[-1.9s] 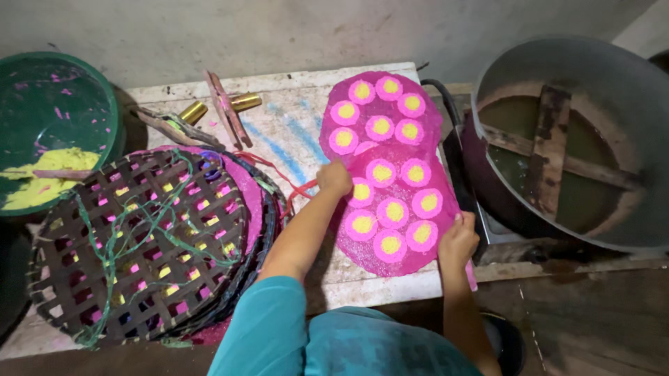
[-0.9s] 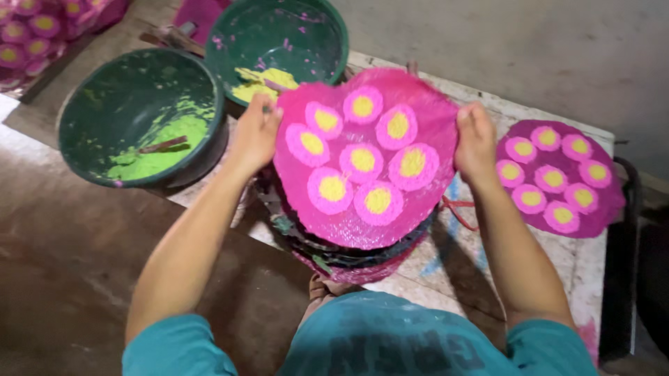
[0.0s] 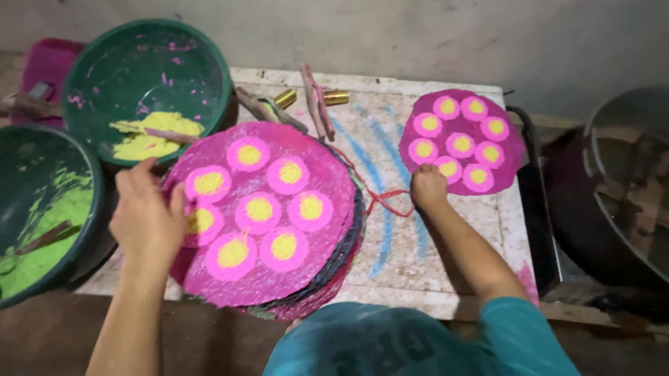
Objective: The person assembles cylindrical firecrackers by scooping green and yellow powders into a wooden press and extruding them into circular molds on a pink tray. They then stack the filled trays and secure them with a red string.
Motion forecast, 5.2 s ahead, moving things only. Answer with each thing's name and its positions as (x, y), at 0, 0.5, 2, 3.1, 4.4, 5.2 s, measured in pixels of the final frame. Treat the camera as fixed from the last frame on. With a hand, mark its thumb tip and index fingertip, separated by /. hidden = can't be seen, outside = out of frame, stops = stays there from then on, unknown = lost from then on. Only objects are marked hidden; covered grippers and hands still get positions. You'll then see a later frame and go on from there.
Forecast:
pink mesh sheet with nine dough rounds: (461, 143) (467, 165) (362, 95) (317, 171) (317, 171) (293, 185)
stack of woven steamer trays with string handles: (314, 274) (314, 274) (314, 274) (295, 258) (331, 277) (291, 328)
left hand: (183, 189)/(152, 161) (434, 142)/(441, 126) (236, 32)/(229, 43) (196, 259)/(223, 249) (173, 212)/(180, 201) (149, 147)/(162, 122)
right hand: (418, 180)/(419, 179) (460, 213)/(463, 210) (470, 64)/(467, 66) (375, 180)/(361, 189) (457, 118)/(448, 120) (508, 94)/(483, 82)

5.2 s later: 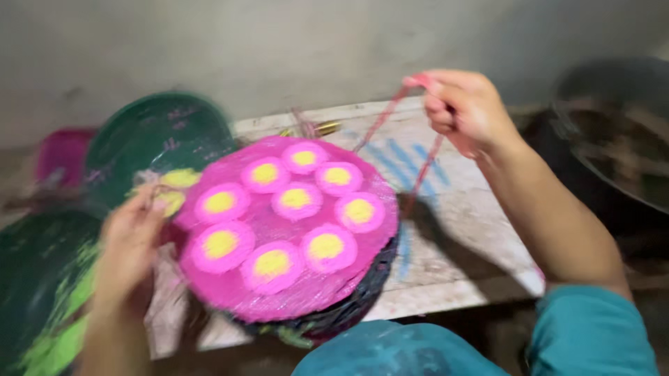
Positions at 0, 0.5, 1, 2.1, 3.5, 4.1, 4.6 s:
pink mesh sheet with nine dough rounds: (290, 221) (467, 94) (665, 103) outside outside hidden hidden
stack of woven steamer trays with string handles: (319, 308) outside outside outside outside hidden hidden
left hand: (163, 206)/(168, 185) (506, 1)/(492, 5) outside/(649, 12) (488, 99)/(480, 82) (626, 186)/(579, 163) (667, 189)/(591, 174) (645, 184)/(579, 172)

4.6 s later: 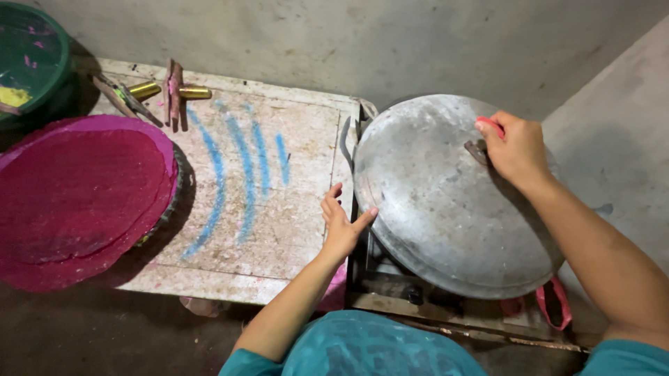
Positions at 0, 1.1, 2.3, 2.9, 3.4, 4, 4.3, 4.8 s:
large metal pot lid: (460, 195) (401, 180) hidden hidden hidden hidden hidden hidden
dark pink round mesh sheet: (78, 198) (78, 198) (6, 178) outside (4, 166) (1, 167) (4, 167) outside
left hand: (376, 213)/(337, 186) (246, 255)/(246, 236) outside outside (12, 179)/outside outside outside outside
right hand: (479, 123)/(488, 129) (362, 199)/(368, 185) (74, 255)/(69, 233) (64, 236)/(67, 218) (54, 236)/(43, 220) (61, 230)/(51, 212) (70, 245)/(60, 223) (121, 100)/(128, 87)

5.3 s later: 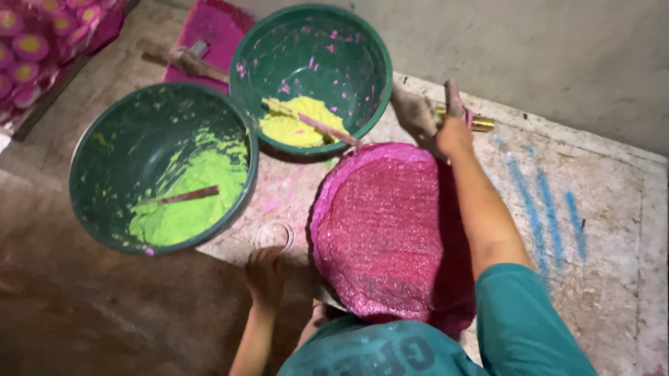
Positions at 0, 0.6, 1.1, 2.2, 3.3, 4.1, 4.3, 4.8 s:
wooden press with brass nozzle for green dough: (416, 115) (474, 126) (321, 302) (97, 152) (92, 141) (140, 150) (147, 149) (136, 140)
white ring mold: (274, 238) (349, 229) (325, 211) stops
wooden spatula with green dough: (186, 195) (186, 195) (186, 195) (183, 164) (168, 181) (73, 122) (89, 140) (77, 132)
left hand: (281, 254)/(281, 247) (345, 252)/(349, 224) (291, 329)/(322, 298) (97, 151)/(82, 136) (84, 129)/(70, 119) (127, 156)/(116, 127) (135, 161)/(125, 125) (125, 150)/(108, 110)
right hand: (441, 124)/(445, 114) (472, 170)/(453, 174) (351, 301)/(343, 267) (207, 169)/(206, 148) (187, 179)/(167, 176) (109, 126)/(102, 115) (114, 144)/(113, 136) (100, 137)/(101, 130)

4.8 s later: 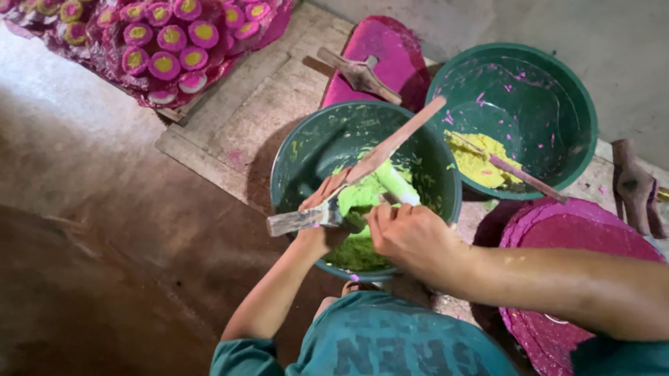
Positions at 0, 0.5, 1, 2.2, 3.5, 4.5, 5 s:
wooden press with brass nozzle for green dough: (343, 193) (303, 159) (311, 148) (646, 369) (628, 345) (589, 303) (611, 340)
wooden spatula with green dough: (366, 212) (352, 212) (360, 204) (373, 227) stops
left hand: (355, 213)/(349, 171) (323, 171)/(305, 143) (330, 159)/(302, 126) outside/(627, 337) (559, 251)/(584, 247) (529, 215)/(543, 226) (545, 256)/(564, 257)
right hand: (394, 222)/(397, 216) (376, 232)/(359, 203) (380, 219)/(372, 198) outside outside (624, 343)/(605, 362) outside

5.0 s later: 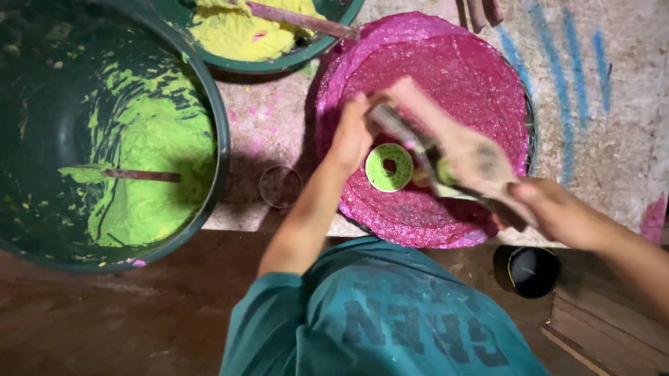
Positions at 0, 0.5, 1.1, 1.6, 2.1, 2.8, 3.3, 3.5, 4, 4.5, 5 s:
dark pink round mesh sheet: (431, 125) (431, 125) (442, 142) (449, 142) (449, 142) (449, 142) (449, 142) (449, 142) (449, 142) (453, 141) (455, 146)
round tray lined with bright pink mesh: (423, 129) (423, 129) (437, 141) (445, 144) (445, 144) (445, 144) (445, 144) (445, 144) (445, 144) (453, 141) (455, 148)
wooden press with brass nozzle for green dough: (460, 162) (563, 160) (562, 162) (517, 166) (436, 137) (425, 126) (439, 156) (497, 152) (572, 171) (566, 169) (508, 157)
white ring mold: (389, 167) (395, 148) (395, 122) (393, 151) (389, 155) (389, 155) (389, 155) (387, 154) (411, 104) (397, 116) (401, 140)
left hand: (371, 106)/(398, 92) (392, 181)/(380, 105) (367, 153)/(380, 135) (383, 167)/(389, 142) (325, 47)/(358, 68) (326, 43)/(348, 65) (350, 83)/(383, 82) (389, 167)/(389, 107) (401, 129)/(397, 61) (363, 137)/(360, 110) (389, 150)/(397, 130)
right hand: (517, 187)/(494, 207) (635, 220)/(523, 194) (612, 221)/(518, 198) (573, 213)/(495, 196) (480, 146)/(463, 189) (455, 142)/(452, 157) (485, 167)/(474, 199) (542, 187)/(495, 205) (594, 219)/(532, 203) (591, 215)/(531, 200) (551, 192)/(492, 201)

